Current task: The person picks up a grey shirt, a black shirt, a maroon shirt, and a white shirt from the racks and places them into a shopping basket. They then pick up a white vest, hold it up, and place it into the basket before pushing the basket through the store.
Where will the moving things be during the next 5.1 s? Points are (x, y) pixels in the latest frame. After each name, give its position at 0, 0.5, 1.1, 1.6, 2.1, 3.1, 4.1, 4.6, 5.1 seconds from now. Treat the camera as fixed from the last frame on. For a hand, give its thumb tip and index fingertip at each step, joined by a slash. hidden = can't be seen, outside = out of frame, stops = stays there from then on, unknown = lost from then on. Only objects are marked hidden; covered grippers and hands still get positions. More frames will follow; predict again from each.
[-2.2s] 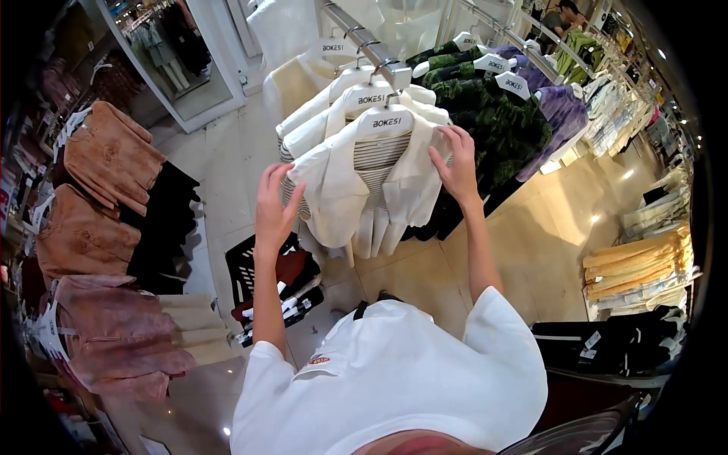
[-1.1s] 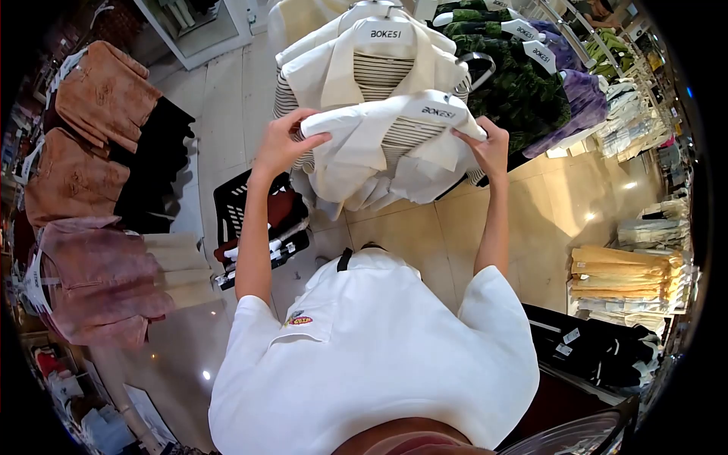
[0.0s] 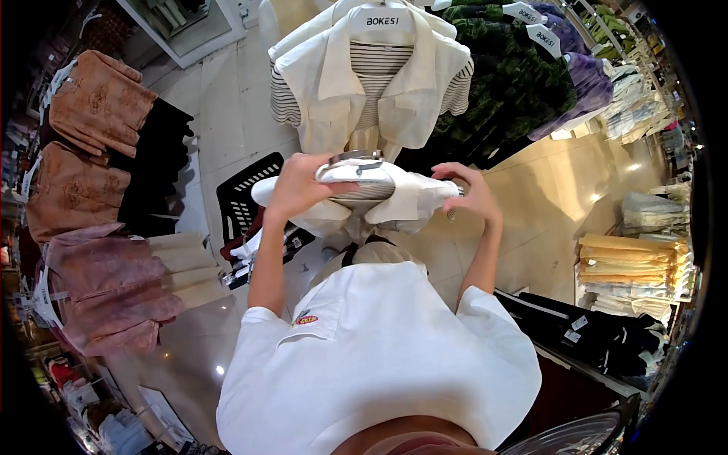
white vest with striped shirt on hanger: (358, 196) (299, 170) (187, 194) (154, 232) (136, 254) (115, 231) (152, 168) (132, 211) (107, 284)
left hand: (360, 190)/(346, 166) (231, 172)/(217, 150) (74, 235)/(67, 219) (85, 268)/(84, 257) (75, 280)/(76, 275) (51, 271)/(52, 274) (122, 153)/(115, 147) (166, 181)/(157, 168) (211, 244)/(204, 232)
right hand: (438, 209)/(437, 172) (405, 212)/(402, 180) (329, 227)/(318, 199) (306, 249)/(300, 231) (268, 155)/(260, 144) (212, 144)/(213, 140) (225, 84)/(221, 64) (220, 154)/(209, 137) (237, 236)/(231, 225)

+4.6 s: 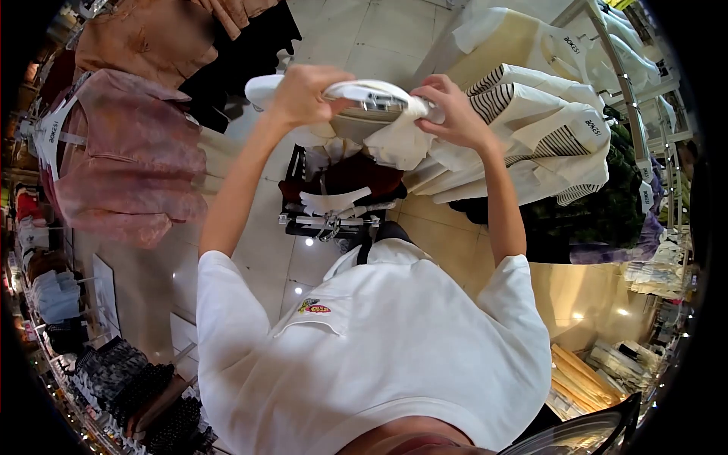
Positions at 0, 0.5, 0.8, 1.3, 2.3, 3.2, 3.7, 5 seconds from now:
white vest with striped shirt on hanger: (358, 119) (326, 178) (329, 182) (337, 181) (334, 174) (385, 90) stops
black shopping basket: (338, 188) (338, 188) (338, 188) (338, 188) (330, 168) (332, 164) (338, 141) (359, 71)
left hand: (350, 100)/(353, 81) (324, 188)/(327, 173) (323, 221)/(325, 201) (327, 245)/(319, 218) (329, 247)/(320, 226) (308, 236)/(311, 228) (309, 204)/(312, 198) (334, 117)/(334, 114)
right hand: (422, 119)/(419, 94) (362, 198)/(358, 183) (361, 215)/(357, 198) (368, 210)/(361, 195) (359, 197)/(347, 185) (343, 240)/(349, 233) (347, 209)/(350, 202) (366, 119)/(370, 117)

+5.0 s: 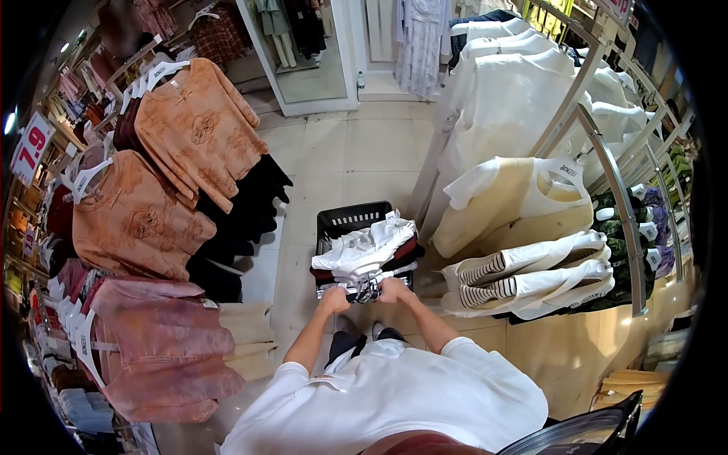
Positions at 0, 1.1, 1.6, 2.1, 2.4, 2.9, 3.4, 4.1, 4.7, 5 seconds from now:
black shopping basket: (359, 241) (349, 176) (356, 153) (369, 136) (372, 130) (381, 117) (390, 112) (409, 113) (425, 117) (434, 119)
left hand: (347, 302)/(347, 295) (331, 217)/(330, 214) (328, 185)/(332, 183) (329, 156)/(333, 156) (331, 143)/(336, 143) (341, 118)/(345, 119) (353, 107)/(354, 108) (373, 94)/(374, 96) (393, 91)/(394, 92) (407, 91)/(408, 93)
right hand: (378, 299)/(381, 293) (357, 221)/(363, 216) (354, 191)/(359, 188) (351, 161)/(356, 162) (351, 148)/(356, 150) (354, 128)/(359, 131) (360, 118)/(365, 122) (375, 102)/(378, 106) (393, 95)/(395, 99) (404, 95)/(406, 99)

